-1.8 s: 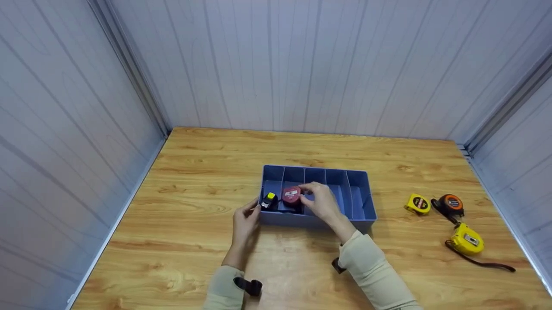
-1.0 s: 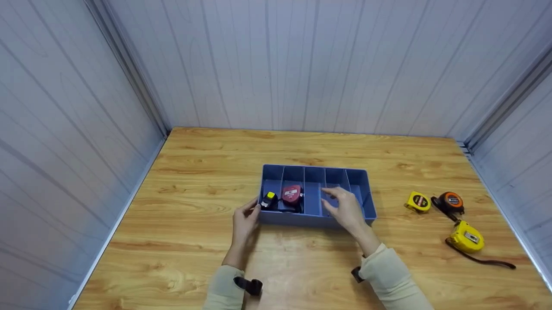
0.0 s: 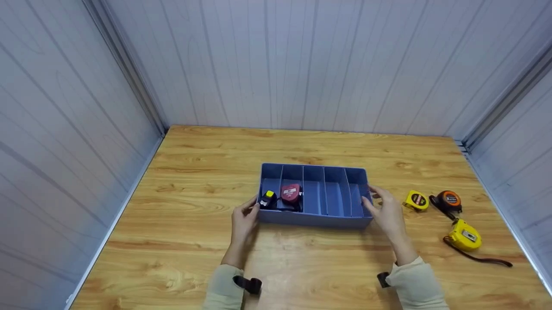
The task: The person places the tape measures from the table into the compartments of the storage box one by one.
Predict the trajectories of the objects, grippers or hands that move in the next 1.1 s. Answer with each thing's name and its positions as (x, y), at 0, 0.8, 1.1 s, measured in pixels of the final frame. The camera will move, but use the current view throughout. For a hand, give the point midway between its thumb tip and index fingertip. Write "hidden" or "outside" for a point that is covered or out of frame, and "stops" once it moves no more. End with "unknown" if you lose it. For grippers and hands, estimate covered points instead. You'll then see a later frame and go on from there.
right hand: (362, 191) (395, 188) (403, 190)

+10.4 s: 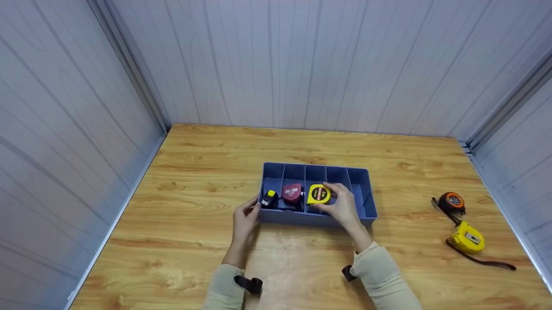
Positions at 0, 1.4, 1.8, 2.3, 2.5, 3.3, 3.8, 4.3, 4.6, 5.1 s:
right hand: (315, 193) (315, 196) (317, 196) (327, 199) (333, 201) (359, 204) (381, 205) (401, 210) (413, 213) (428, 216)

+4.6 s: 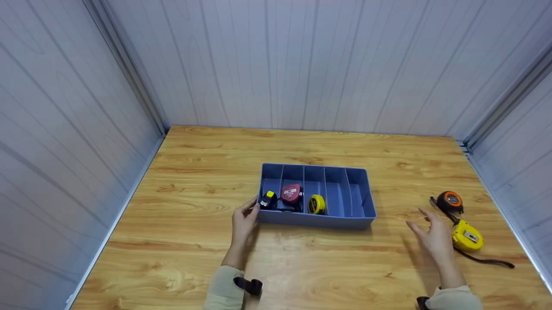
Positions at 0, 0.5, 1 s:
right hand: (411, 212) (426, 216) (441, 216)

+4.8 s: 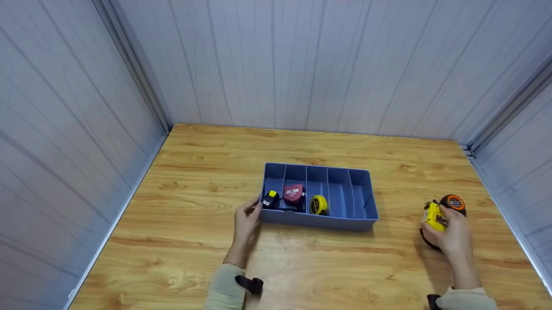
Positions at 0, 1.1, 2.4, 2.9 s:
large yellow tape measure with black strap: (436, 216) (401, 206) (363, 192) (353, 187)
right hand: (430, 214) (395, 204) (356, 189) (346, 183)

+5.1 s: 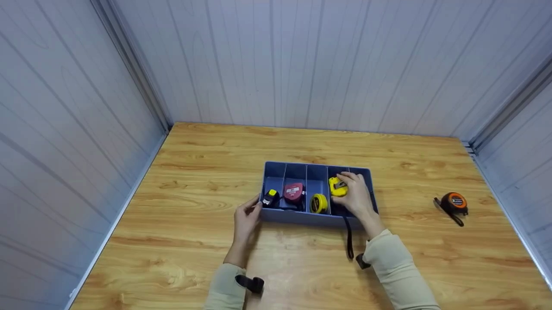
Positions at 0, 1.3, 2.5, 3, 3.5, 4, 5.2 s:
large yellow tape measure with black strap: (338, 187) (338, 205) stops
right hand: (332, 185) (342, 182) (376, 180) (393, 180) (408, 181) (419, 185) (444, 192)

